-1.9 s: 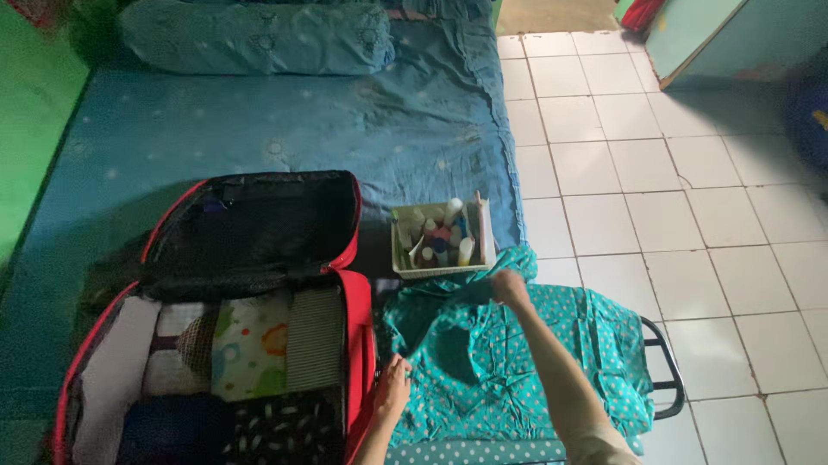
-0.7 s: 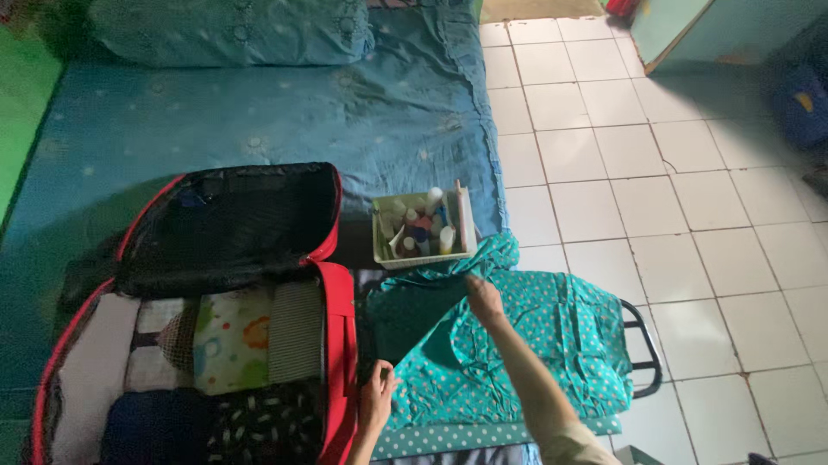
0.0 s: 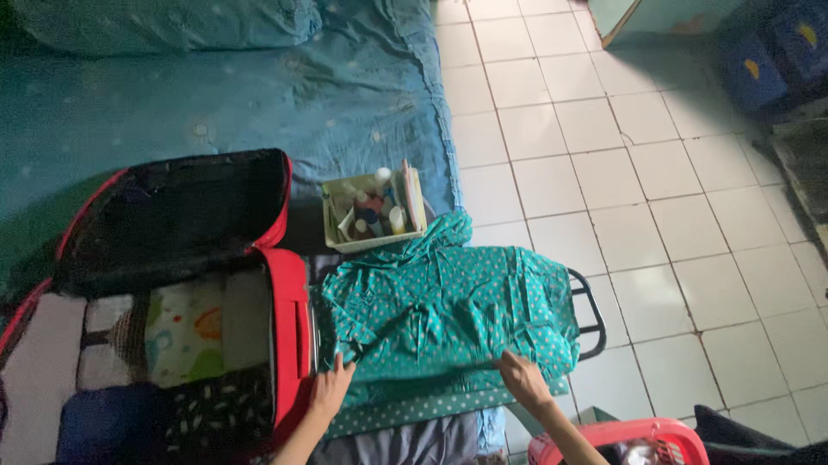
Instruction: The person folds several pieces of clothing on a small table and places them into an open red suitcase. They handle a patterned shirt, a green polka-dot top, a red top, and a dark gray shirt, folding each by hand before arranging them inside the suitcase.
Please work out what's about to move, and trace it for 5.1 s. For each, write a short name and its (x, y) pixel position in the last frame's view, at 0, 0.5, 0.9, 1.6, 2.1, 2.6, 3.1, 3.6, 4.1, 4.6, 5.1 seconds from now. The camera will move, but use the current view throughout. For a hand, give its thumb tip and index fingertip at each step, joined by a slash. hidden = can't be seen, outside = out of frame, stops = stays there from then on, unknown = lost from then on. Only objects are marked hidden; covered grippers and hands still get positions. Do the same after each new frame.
green polka-dot top: (446, 316) (465, 316) (461, 297) (456, 342) (458, 347) (449, 352) (450, 348) (446, 354) (461, 338) (441, 341) (429, 360)
left hand: (342, 368)/(350, 358) (361, 277)/(350, 265) (376, 257)/(364, 252) (360, 294)/(354, 299) (363, 322)/(357, 313) (356, 350)/(354, 343) (352, 367)/(354, 354) (353, 326)/(345, 316) (509, 295)/(509, 281) (551, 314)/(544, 299) (452, 312)/(466, 312)
right hand: (502, 369)/(493, 360) (488, 265)/(487, 255) (464, 256)/(465, 240) (558, 294)/(545, 281) (479, 302)/(473, 295) (440, 284)/(437, 283) (507, 397)/(505, 388) (498, 327)/(508, 315) (567, 344)/(586, 350) (562, 352)/(559, 354) (466, 383)/(478, 361)

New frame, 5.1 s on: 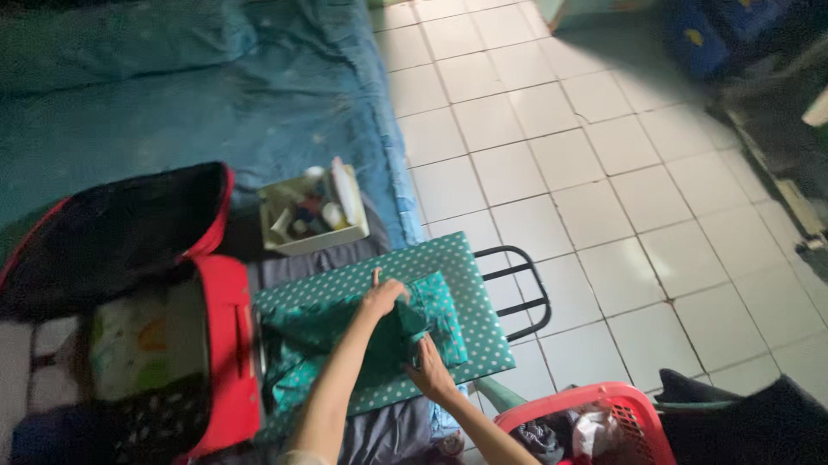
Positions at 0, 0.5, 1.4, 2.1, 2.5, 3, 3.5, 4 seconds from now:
green polka-dot top: (373, 346) (368, 348) (367, 323) (368, 322) (377, 337) (316, 318) (94, 374) (61, 356)
left hand: (394, 297)/(409, 295) (420, 333)/(401, 318) (382, 333)/(367, 309) (354, 318)/(343, 317) (369, 338)/(336, 338) (286, 329)/(277, 308) (54, 375)/(64, 369) (31, 367)/outside
right hand: (407, 362)/(417, 339) (431, 317)/(451, 313) (407, 318)/(426, 302) (355, 344)/(352, 323) (388, 331)/(402, 332) (325, 299)/(324, 292) (101, 361)/(103, 358) (67, 350)/(80, 334)

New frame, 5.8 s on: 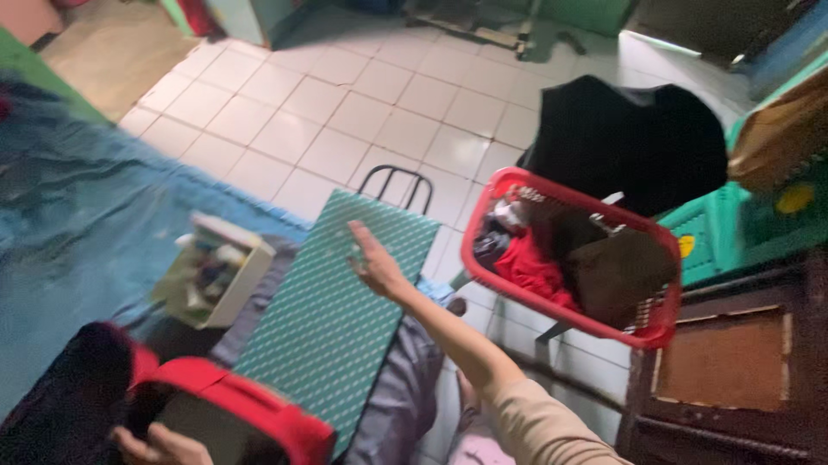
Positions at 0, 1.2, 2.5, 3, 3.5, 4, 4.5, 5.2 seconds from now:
red top: (530, 269) (546, 221) (327, 271) (305, 243) (276, 54) (318, 109) (362, 232) (353, 259)
left hand: (162, 409)/(125, 418) (511, 233)/(502, 195) (319, 323)/(311, 346) (242, 293)/(232, 304) (251, 116)/(251, 117) (325, 174)/(284, 153) (362, 343)/(336, 339) (365, 376)/(340, 375)
right hand: (352, 260)/(356, 226) (530, 201)/(516, 192) (372, 247)/(374, 240) (336, 192)/(333, 199) outside outside/(166, 13) (260, 256)/(256, 260) (325, 300)/(315, 302)

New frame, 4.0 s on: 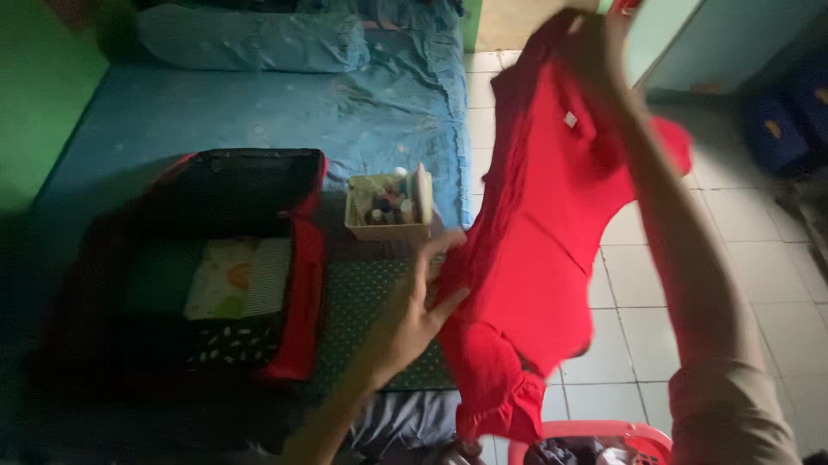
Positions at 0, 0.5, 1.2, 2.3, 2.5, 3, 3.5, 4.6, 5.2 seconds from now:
red top: (537, 239) (476, 309) (448, 313) (444, 308) (445, 307) (453, 299) (445, 285) (444, 291) (430, 276)
left hand: (465, 293)/(462, 247) (378, 363)/(371, 336) (353, 378)/(346, 355) (333, 355)/(327, 347) (353, 351)/(344, 346) (365, 309)/(352, 307) (348, 291)/(341, 293) (360, 311)/(343, 306) (339, 312)/(335, 317)
right hand: (564, 41)/(556, 50) (413, 231)/(409, 229) (403, 304)/(397, 297) (426, 278)/(415, 278) (404, 262)/(402, 260) (475, 375)/(487, 345) (546, 306)/(551, 298) (452, 260)/(454, 264) (381, 210)/(383, 208)

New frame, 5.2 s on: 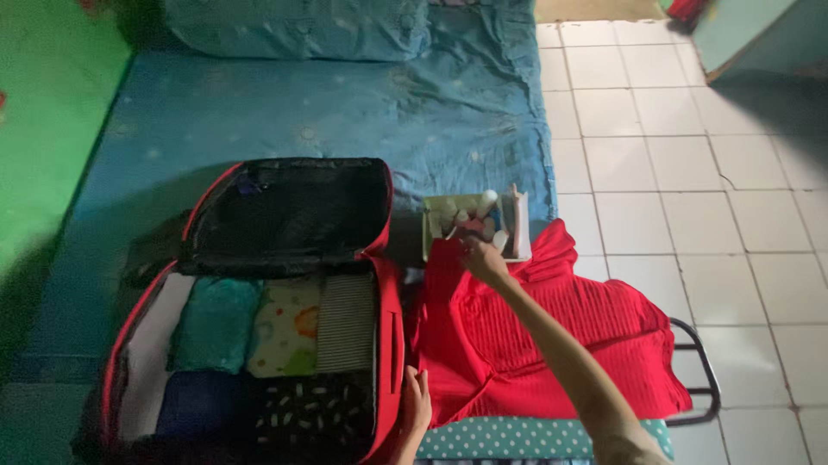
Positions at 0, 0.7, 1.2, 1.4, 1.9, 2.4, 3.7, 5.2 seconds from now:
red top: (537, 338) (533, 339) (531, 334) (535, 338) (550, 343) (561, 328) (545, 376) (545, 360)
left hand: (424, 364)/(419, 368) (435, 374)/(421, 358) (440, 367)/(449, 349) (437, 385)/(448, 363) (455, 329)/(450, 316) (484, 267)/(473, 283) (470, 373)/(434, 356) (460, 343)/(427, 330)
right hand: (468, 245)/(470, 241) (428, 311)/(416, 300) (539, 354)/(532, 336) (565, 389)/(561, 363) (579, 333)/(562, 315) (564, 255)/(562, 243) (622, 326)/(612, 313) (643, 376)/(659, 362)

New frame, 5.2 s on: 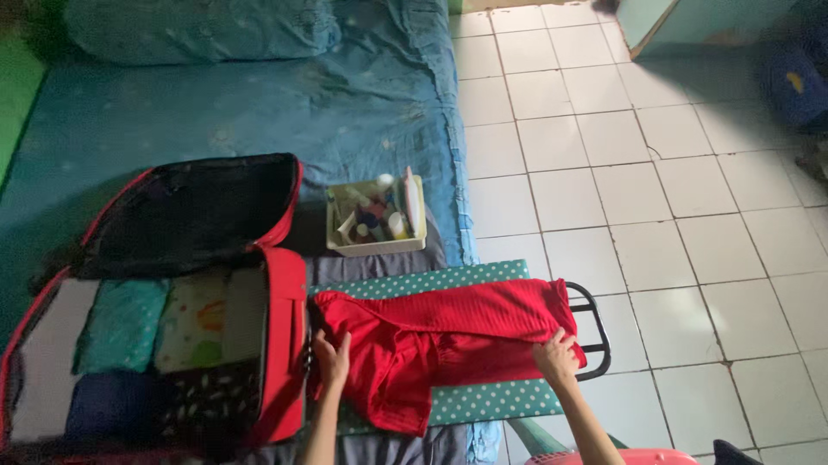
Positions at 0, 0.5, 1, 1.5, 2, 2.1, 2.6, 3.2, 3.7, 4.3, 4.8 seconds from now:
red top: (440, 338) (430, 348) (425, 349) (434, 338) (449, 328) (438, 326) (443, 329) (411, 341) (406, 347) (428, 335) (423, 333)
left hand: (355, 331)/(325, 323) (371, 408)/(363, 397) (332, 362)/(345, 352) (365, 348)/(362, 314) (370, 321)/(368, 318) (403, 298)/(401, 293) (480, 311)/(479, 292) (437, 311)/(440, 298) (443, 357)/(434, 333) (428, 312)/(437, 305) (436, 331)/(418, 320)
right hand: (535, 343)/(550, 328) (372, 425)/(381, 385) (411, 379)/(398, 377) (487, 348)/(496, 344) (503, 337)/(514, 346) (533, 326)/(547, 338) (549, 324)/(559, 333) (440, 349)/(451, 312) (480, 332)/(481, 334) (450, 336)/(459, 324) (457, 329)/(462, 335)

